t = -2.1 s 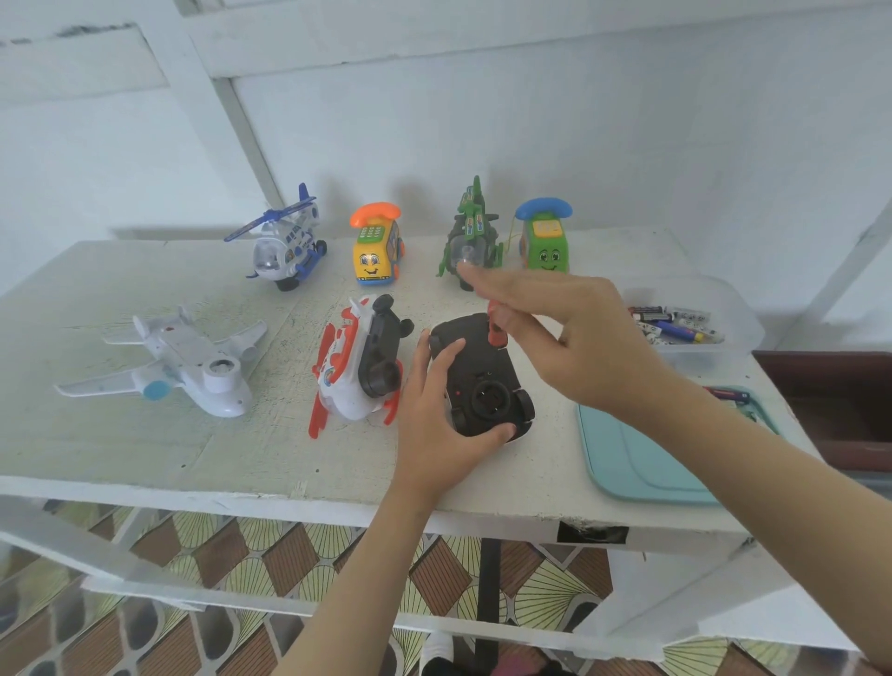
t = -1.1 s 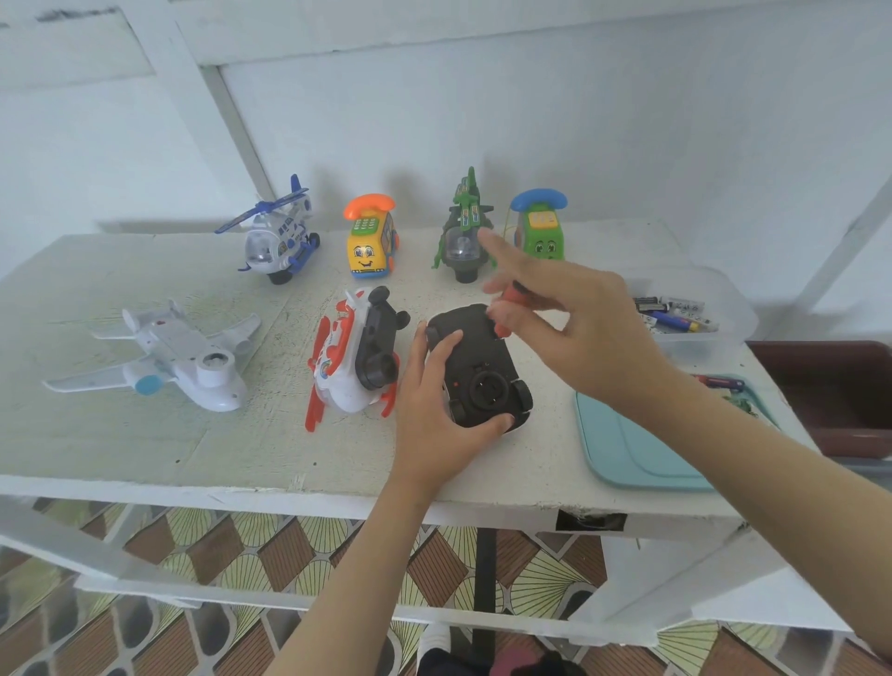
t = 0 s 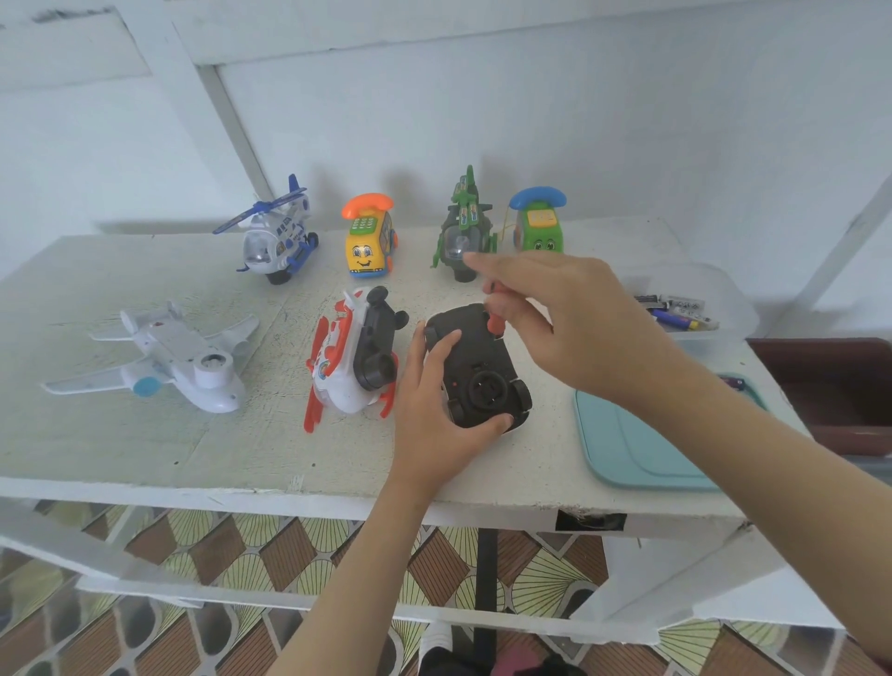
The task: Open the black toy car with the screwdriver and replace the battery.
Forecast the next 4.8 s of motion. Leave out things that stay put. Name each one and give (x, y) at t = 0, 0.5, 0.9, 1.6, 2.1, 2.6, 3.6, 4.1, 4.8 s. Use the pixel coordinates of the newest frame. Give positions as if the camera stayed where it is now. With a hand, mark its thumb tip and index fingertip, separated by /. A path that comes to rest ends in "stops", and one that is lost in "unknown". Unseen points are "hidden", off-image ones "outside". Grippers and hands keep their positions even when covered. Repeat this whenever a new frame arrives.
red-handled screwdriver: (496, 315) (495, 317) (498, 307) (521, 310) (524, 314) (505, 317) (604, 330) (570, 387) (564, 424)
left hand: (515, 416)/(469, 331) (515, 415)/(467, 329) (515, 417)/(466, 329) (516, 417)/(465, 329) (517, 417)/(466, 328) (516, 416)/(463, 329) (517, 415)/(464, 328) (538, 428)/(450, 322) (538, 412)/(425, 309)
right hand: (493, 285)/(466, 252) (493, 263)/(470, 210) (489, 272)/(456, 250) (525, 302)/(520, 285) (485, 290)/(557, 313) (499, 297)/(476, 284) (596, 332)/(622, 371) (560, 390)/(588, 399) (511, 332)/(493, 378)

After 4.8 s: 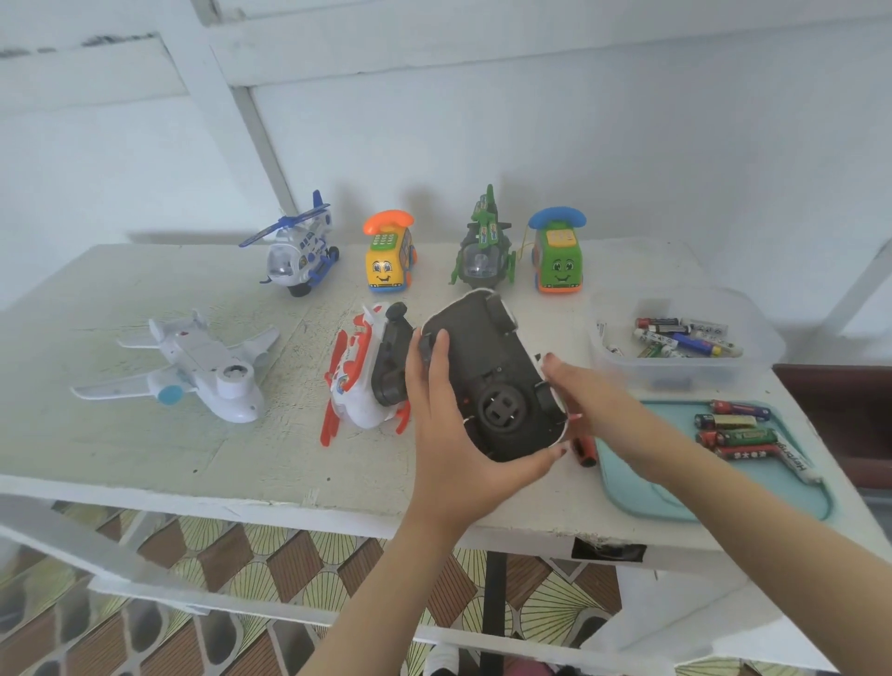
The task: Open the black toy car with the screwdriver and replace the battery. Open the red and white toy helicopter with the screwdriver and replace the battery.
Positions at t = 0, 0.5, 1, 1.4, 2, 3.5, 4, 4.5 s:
black and white toy police car: (491, 376) (415, 293) (202, 212) (163, 235) (215, 280) (223, 268) stops
red and white toy helicopter: (368, 369) (368, 369) (368, 369) (368, 369) (368, 369) (397, 369) (350, 316) (370, 333)
left hand: (557, 435)/(445, 328) (444, 346)/(352, 240) (164, 248)/(144, 184) (128, 271)/(130, 225) (191, 304)/(186, 266) (206, 282)/(210, 248) (318, 288)/(327, 246) (328, 311)/(324, 298)
right hand: (531, 354)/(511, 399) (423, 272)/(382, 276) (184, 212)/(187, 219) (159, 241)/(175, 224) (199, 281)/(212, 260) (342, 306)/(364, 284) (329, 268)/(322, 199) (310, 318)/(336, 221)

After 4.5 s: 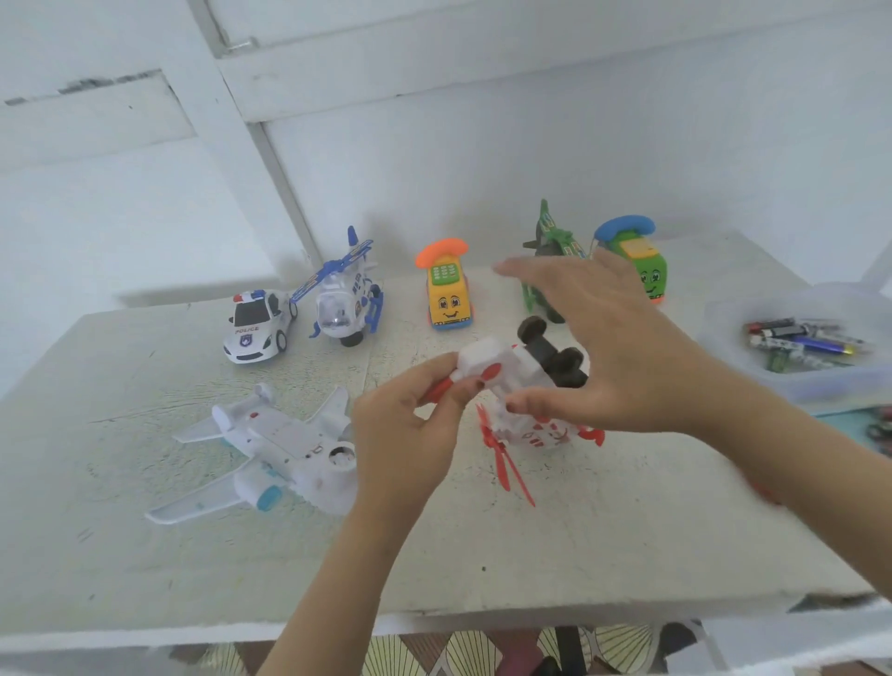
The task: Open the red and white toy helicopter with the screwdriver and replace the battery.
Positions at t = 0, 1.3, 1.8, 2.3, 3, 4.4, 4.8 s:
red-handled screwdriver: (765, 492) (765, 492) (765, 492) (765, 492) (747, 361) (650, 330) (644, 334)
red and white toy helicopter: (532, 394) (569, 408) (587, 384) (575, 377) (601, 380) (574, 375) (572, 377)
left hand: (485, 377)/(483, 363) (548, 467)/(536, 457) (560, 457)/(547, 419) (539, 428)/(520, 387) (550, 420)/(544, 374) (540, 413)/(528, 366) (545, 412)/(528, 364)
right hand: (500, 396)/(492, 270) (610, 417)/(576, 321) (565, 387)/(558, 361) (586, 388)/(585, 387) (728, 357)/(749, 375) (629, 328)/(630, 305) (620, 337)/(610, 307)

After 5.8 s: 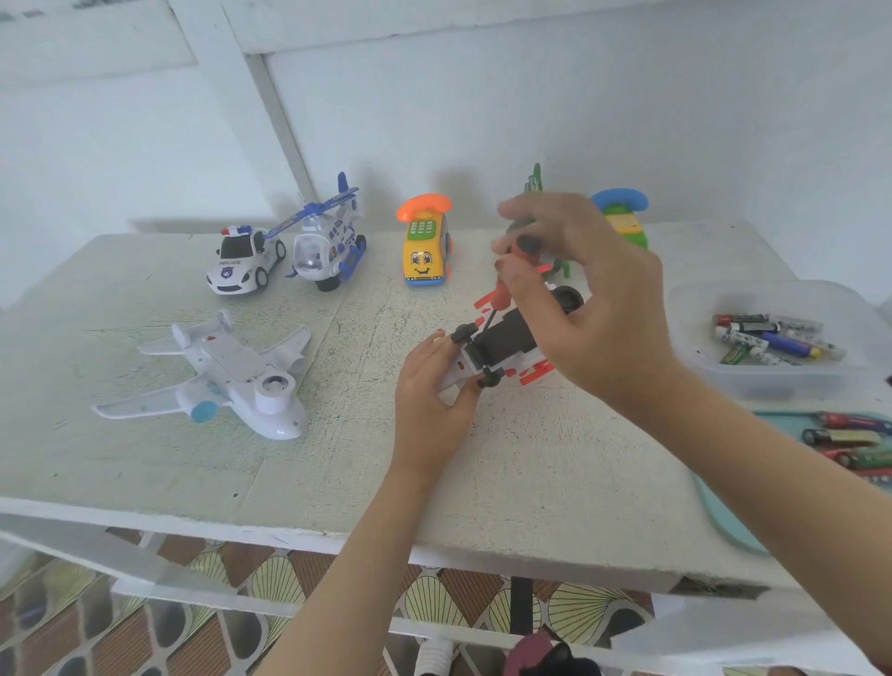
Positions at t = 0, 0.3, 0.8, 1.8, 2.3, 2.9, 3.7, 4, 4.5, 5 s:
red-handled screwdriver: (506, 286) (503, 294) (499, 289) (501, 285) (509, 280) (506, 287) (504, 299) (509, 304) (528, 290) (596, 359)
left hand: (477, 376)/(464, 330) (476, 375)/(464, 328) (477, 377)/(465, 331) (477, 375)/(464, 330) (476, 376)/(465, 331) (474, 376)/(465, 328) (473, 379)/(466, 329) (471, 379)/(468, 328) (474, 378)/(469, 329) (475, 371)/(452, 351)
right hand: (511, 249)/(500, 215) (496, 238)/(491, 221) (499, 231)/(481, 208) (507, 225)/(486, 203) (514, 239)/(483, 210) (499, 235)/(491, 210) (489, 249)/(478, 230) (494, 250)/(488, 212) (531, 256)/(527, 213) (552, 348)/(548, 355)

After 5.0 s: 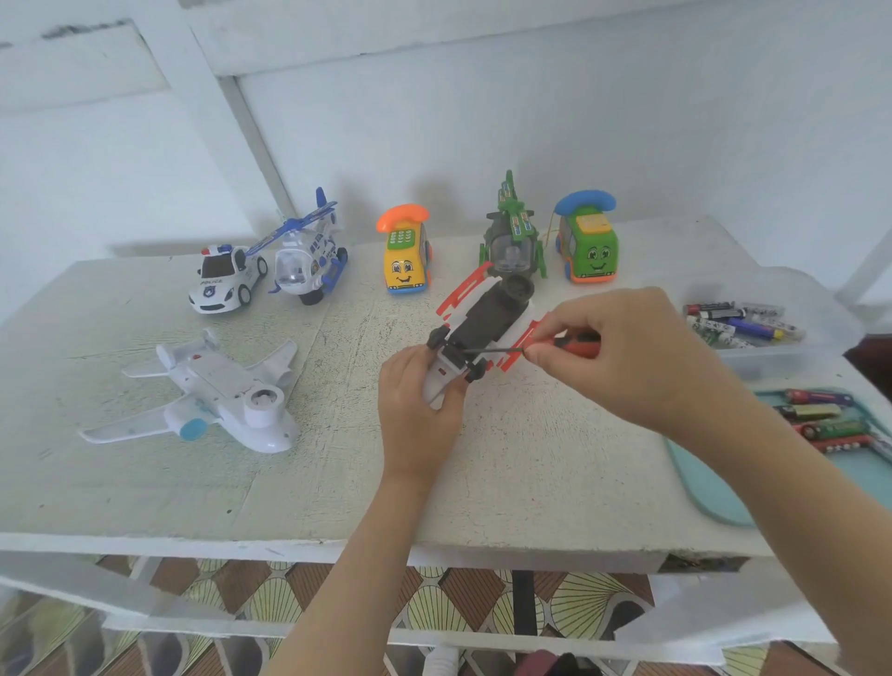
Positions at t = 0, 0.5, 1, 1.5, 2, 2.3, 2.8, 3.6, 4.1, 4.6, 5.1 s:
red-handled screwdriver: (569, 348) (550, 390) (602, 327) (617, 358) (707, 327) (804, 310) (834, 344) (828, 340) (838, 346) (879, 345) (874, 297)
red and white toy helicopter: (482, 323) (479, 320) (480, 322) (497, 340) (552, 286) (634, 240) (737, 235) (751, 232) (747, 236) (734, 234) (737, 245)
white AA battery: hidden hidden (477, 334) (495, 355) (553, 302) (634, 255) (727, 254) (753, 248) (752, 259) hidden hidden
white AA battery: hidden hidden (467, 326) (488, 346) (549, 288) (633, 240) (729, 239) (749, 234) (755, 246) (740, 242) (733, 251)
left hand: (460, 371)/(437, 354) (459, 372)/(435, 358) (460, 370)/(436, 353) (469, 389)/(450, 364) (500, 318)/(491, 290) (578, 265)/(572, 234) (670, 261)/(666, 233) (692, 266)/(688, 242) (698, 248)/(702, 232) (683, 246)/(690, 230) (675, 266)/(681, 235)
right hand: (530, 343)/(527, 350) (524, 380)/(534, 389) (584, 322)/(590, 327) (602, 348)/(602, 349) (698, 319)/(684, 336) (800, 305)/(785, 336) (812, 335)/(806, 327) (813, 336)/(824, 334) (813, 336)/(818, 330) (869, 328)/(863, 330) (861, 283)/(847, 282)

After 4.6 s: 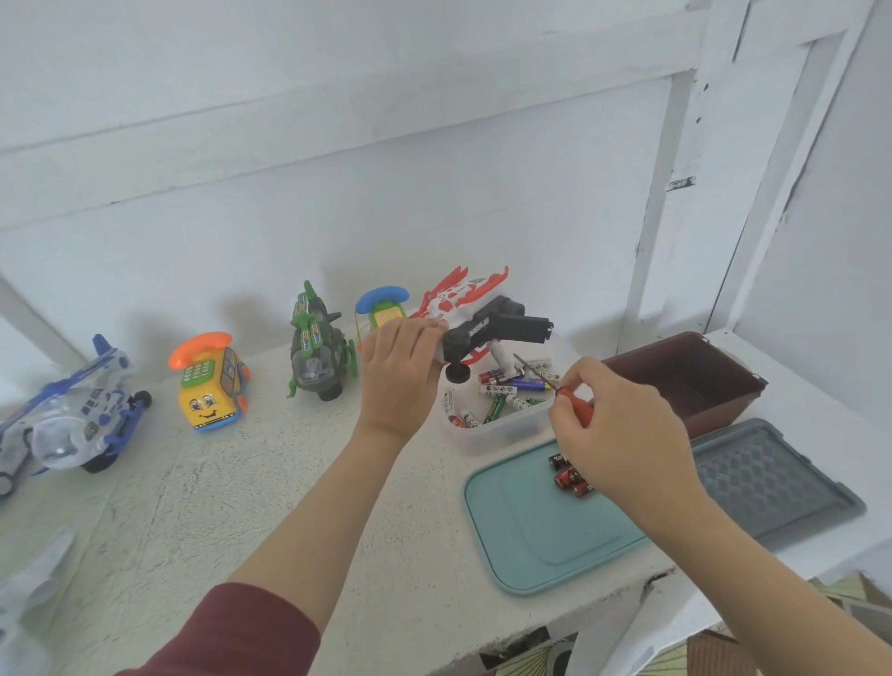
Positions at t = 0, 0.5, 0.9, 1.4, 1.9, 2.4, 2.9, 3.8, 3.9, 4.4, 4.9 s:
red-handled screwdriver: (573, 401) (564, 360) (577, 365) (541, 379) (501, 398) (535, 368) (530, 364) (534, 389) (533, 387) (542, 397) (499, 499)
red and white toy helicopter: (471, 321) (474, 330) (464, 333) (471, 326) (456, 312) (468, 326) (468, 339) (467, 341) (470, 342) (459, 322) (377, 385)
white AA battery: (478, 326) (473, 336) (465, 349) hidden hidden hidden hidden hidden hidden hidden hidden
left hand: (437, 338)/(438, 324) (435, 357)/(428, 331) (421, 354)/(416, 334) (429, 353)/(423, 329) (430, 347)/(415, 331) (434, 348)/(436, 333) (434, 361)/(434, 347) (436, 358)/(440, 351) (438, 358)/(443, 352) (414, 354)/(413, 328) (361, 423)/(324, 420)
right hand: (562, 389)/(561, 391) (552, 351)/(545, 351) (559, 358)/(550, 362) (520, 373)/(509, 372) (492, 395)/(489, 392) (516, 363)/(504, 361) (520, 354)/(502, 354) (520, 379)/(504, 379) (521, 377)/(507, 375) (532, 380)/(529, 385) (494, 496)/(497, 503)

